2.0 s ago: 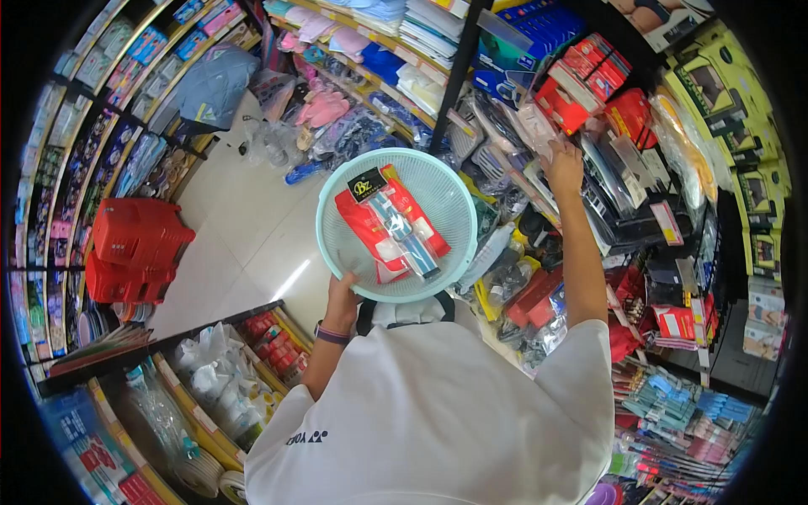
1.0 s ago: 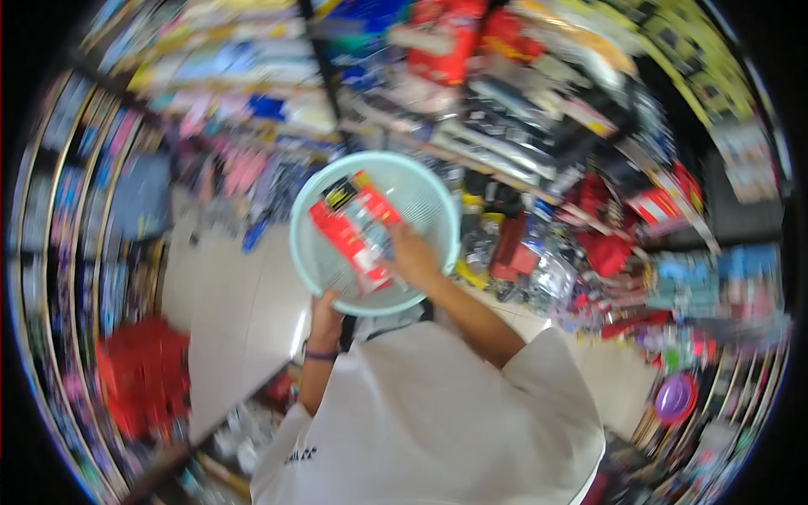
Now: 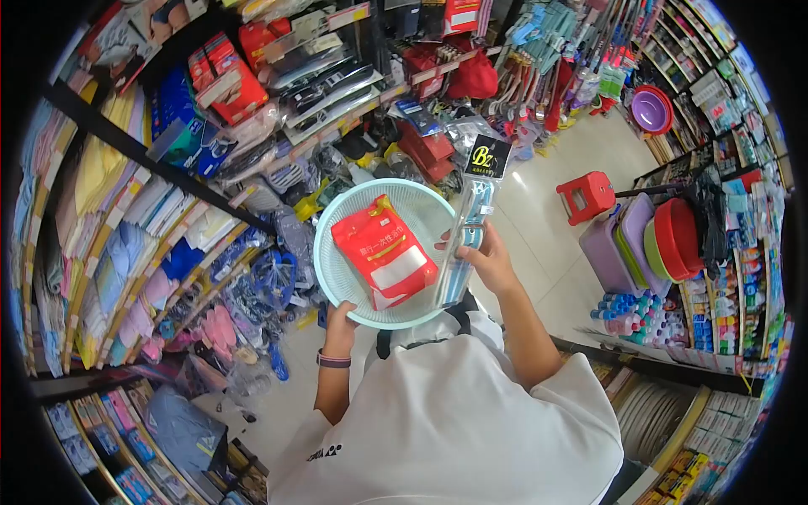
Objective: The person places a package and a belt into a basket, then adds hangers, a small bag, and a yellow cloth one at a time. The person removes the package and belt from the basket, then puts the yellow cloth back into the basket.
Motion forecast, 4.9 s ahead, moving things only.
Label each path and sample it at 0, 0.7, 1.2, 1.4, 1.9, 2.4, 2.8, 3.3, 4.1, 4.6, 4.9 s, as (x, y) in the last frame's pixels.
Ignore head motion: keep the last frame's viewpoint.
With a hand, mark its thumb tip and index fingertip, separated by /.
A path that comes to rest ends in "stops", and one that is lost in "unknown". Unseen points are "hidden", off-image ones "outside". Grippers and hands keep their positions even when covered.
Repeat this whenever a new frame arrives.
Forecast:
mint green plastic basket: (389, 252) (491, 208) (530, 183) (525, 166) (493, 116) (489, 92) (500, 85) (494, 86) stops
packaged blue belt with black label: (471, 223) (574, 205) (594, 190) (587, 171) (548, 101) (506, 42) (499, 22) (492, 18) (486, 22) (483, 14) (483, 14)
red towel package: (384, 252) (486, 208) (528, 182) (523, 165) (490, 115) (486, 91) (497, 85) (490, 86) stops
left hand: (352, 306)/(351, 289) (455, 248)/(451, 236) (504, 206)/(498, 198) (499, 185)/(493, 180) (474, 143)/(469, 137) (492, 120)/(477, 117) (508, 113)/(492, 110) (506, 117)/(487, 115) (507, 127)/(488, 124) stops
right hand: (462, 246)/(462, 216) (600, 192)/(597, 180) (617, 163)/(613, 158) (609, 143)/(603, 139) (550, 65)/(547, 66) (510, 9)/(506, 10) outside outside outside (507, 15)/(507, 11) (501, 74)/(491, 66)

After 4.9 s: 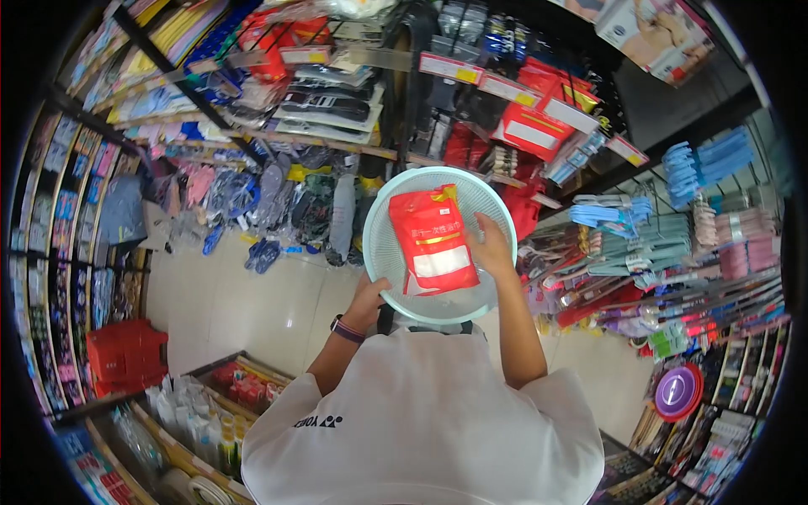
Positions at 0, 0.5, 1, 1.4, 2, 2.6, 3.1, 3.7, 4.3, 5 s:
mint green plastic basket: (439, 245) (462, 251) (453, 244) (448, 226) (454, 214) (452, 221) (438, 233) (434, 248) (427, 252) (420, 252)
red towel package: (433, 240) (455, 241) (512, 210) (531, 175) (536, 158) (538, 163) (537, 158) (533, 153) (531, 145) (537, 134)
left hand: (388, 285)/(391, 262) (399, 287)/(406, 258) (396, 275)/(400, 252) (394, 259)/(397, 243) (405, 254)/(408, 237) (406, 260)/(405, 243) (391, 277)/(392, 254) (387, 293)/(389, 269) (381, 298)/(384, 275) (377, 298)/(380, 278)
right hand: (467, 232)/(477, 214) (476, 220)/(485, 218) (548, 190)/(549, 185) (567, 155)/(574, 145) (571, 126)/(576, 115) (564, 131)/(568, 121) (566, 127)/(568, 121) (566, 121)/(570, 116) (567, 117)/(575, 108) (564, 107)/(563, 94)

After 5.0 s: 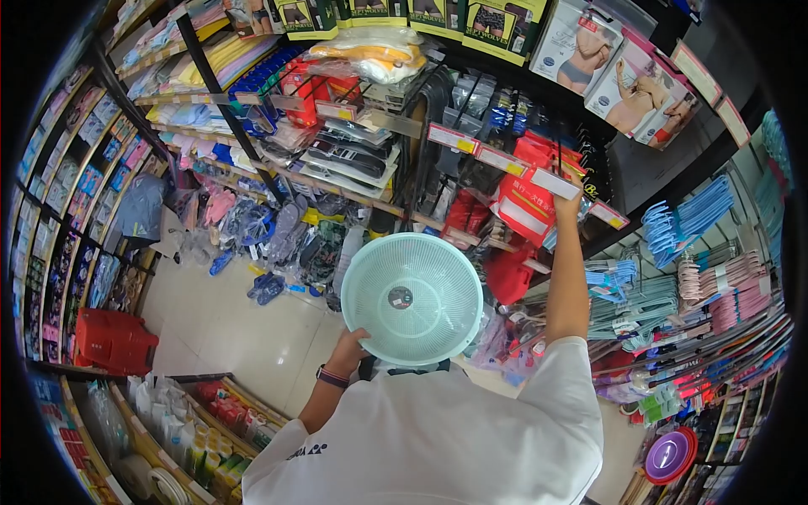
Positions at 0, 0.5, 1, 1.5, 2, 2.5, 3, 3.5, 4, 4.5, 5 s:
mint green plastic basket: (412, 299) (404, 285) (427, 290) (487, 342) (548, 402) (559, 474) (591, 480) (638, 456) (650, 440) (666, 421) (642, 415)
left hand: (367, 334)/(373, 318) (361, 324)/(368, 309) (375, 308)/(385, 293) (427, 333)/(444, 318) (488, 405)/(503, 387) (527, 459)/(537, 450) (579, 457)/(580, 455) (634, 436)/(630, 435) (649, 420)/(644, 418) (661, 414)/(657, 410) (624, 428)/(620, 419)
right hand: (554, 176)/(554, 164) (539, 221)/(564, 214) (482, 342)/(468, 338) (483, 406)/(482, 406) (529, 458)/(540, 457) outside outside (614, 490)/(613, 492) (633, 475)/(631, 477) (658, 453)/(656, 453) (648, 440)/(647, 440)

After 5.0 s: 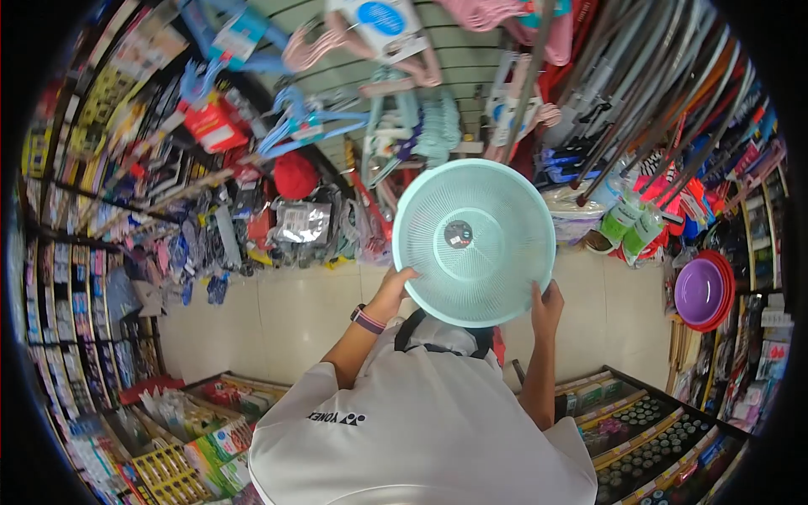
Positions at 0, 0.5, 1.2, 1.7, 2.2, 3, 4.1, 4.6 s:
mint green plastic basket: (473, 242) (301, 312) (258, 281) (257, 242) (256, 226) (266, 225) (251, 235) (252, 237)
bundle of blue hangers: (304, 125) (304, 125) (315, 123) (308, 127) (299, 139) (305, 157) (266, 235) (267, 239)
left hand: (416, 271)/(421, 258) (286, 362)/(291, 350) (247, 330)/(253, 319) (234, 285)/(242, 279) (232, 268)/(239, 261) (242, 266)/(247, 258) (238, 285)/(241, 272) (237, 288)/(239, 274)
right hand: (536, 283)/(536, 282) (362, 290)/(363, 281) (332, 118)/(332, 102) (324, 121)/(325, 111) (314, 128)/(312, 119) (320, 149)/(317, 139) (274, 151)/(277, 147) (325, 105)/(318, 93)

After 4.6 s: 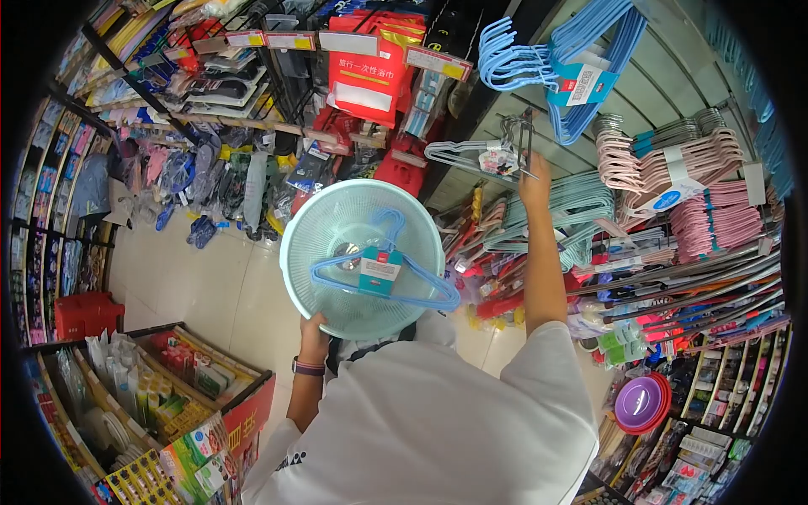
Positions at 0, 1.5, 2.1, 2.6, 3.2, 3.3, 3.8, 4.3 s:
mint green plastic basket: (362, 259) (368, 256) (344, 252) (281, 278) (193, 310) (184, 314) (148, 311) (118, 258)
bundle of blue hangers: (380, 270) (385, 268) (363, 263) (301, 283) (209, 317) (200, 319) (160, 311) (127, 261)
bundle of gray hangers with round label: (497, 158) (494, 197) (465, 202) (314, 237) (186, 302) (164, 311) (146, 299) (118, 250)
left hand: (324, 319)/(322, 295) (328, 316)/(330, 294) (311, 310)/(309, 288) (284, 341)/(275, 326) (216, 362)/(210, 353) (210, 365)/(205, 355) (169, 355)/(167, 349) (123, 300)/(125, 293)
right hand: (526, 170)/(528, 153) (526, 214)/(524, 186) (495, 212)/(493, 188) (342, 236)/(342, 237) (188, 286)/(185, 277) (163, 293)/(159, 284) (126, 285)/(122, 281) (108, 205)/(107, 195)

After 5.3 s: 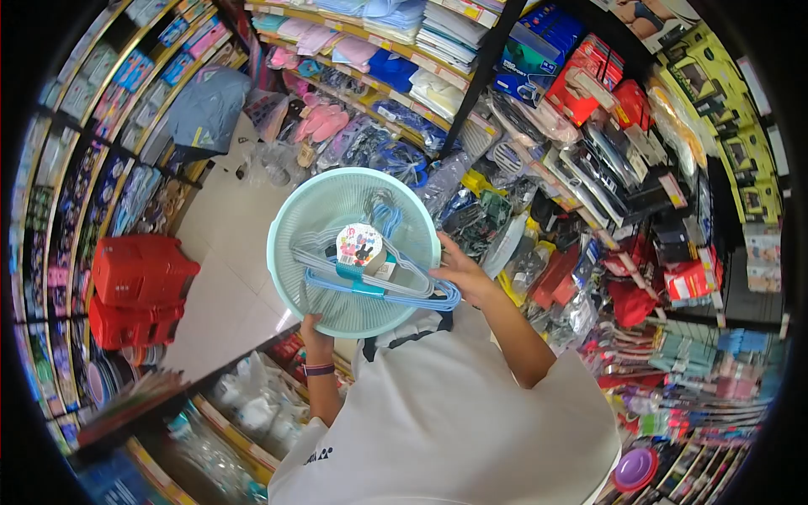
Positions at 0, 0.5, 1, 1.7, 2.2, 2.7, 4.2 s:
mint green plastic basket: (353, 252) (309, 253) (303, 256) (317, 237) (342, 210) (368, 202) (359, 219)
bundle of blue hangers: (369, 285) (316, 287) (309, 289) (325, 265) (354, 241) (388, 230) (382, 242)
bundle of gray hangers with round label: (359, 245) (314, 248) (308, 250) (319, 227) (342, 200) (367, 194) (362, 208)
striped bath mitt in clear bag: (476, 135) (476, 135) (476, 135) (476, 135) (476, 135) (477, 140) (447, 180)
left hand: (318, 316)/(321, 295) (271, 304)/(280, 290) (264, 305)/(276, 288) (278, 292)/(286, 270) (304, 272)/(309, 250) (344, 268)/(344, 248) (343, 286)/(339, 266)
right hand: (433, 271)/(435, 233) (373, 279)/(380, 252) (369, 278)/(376, 258) (414, 235)/(408, 227) (481, 165)/(478, 166) (489, 153)/(497, 150) (463, 163)/(462, 152)

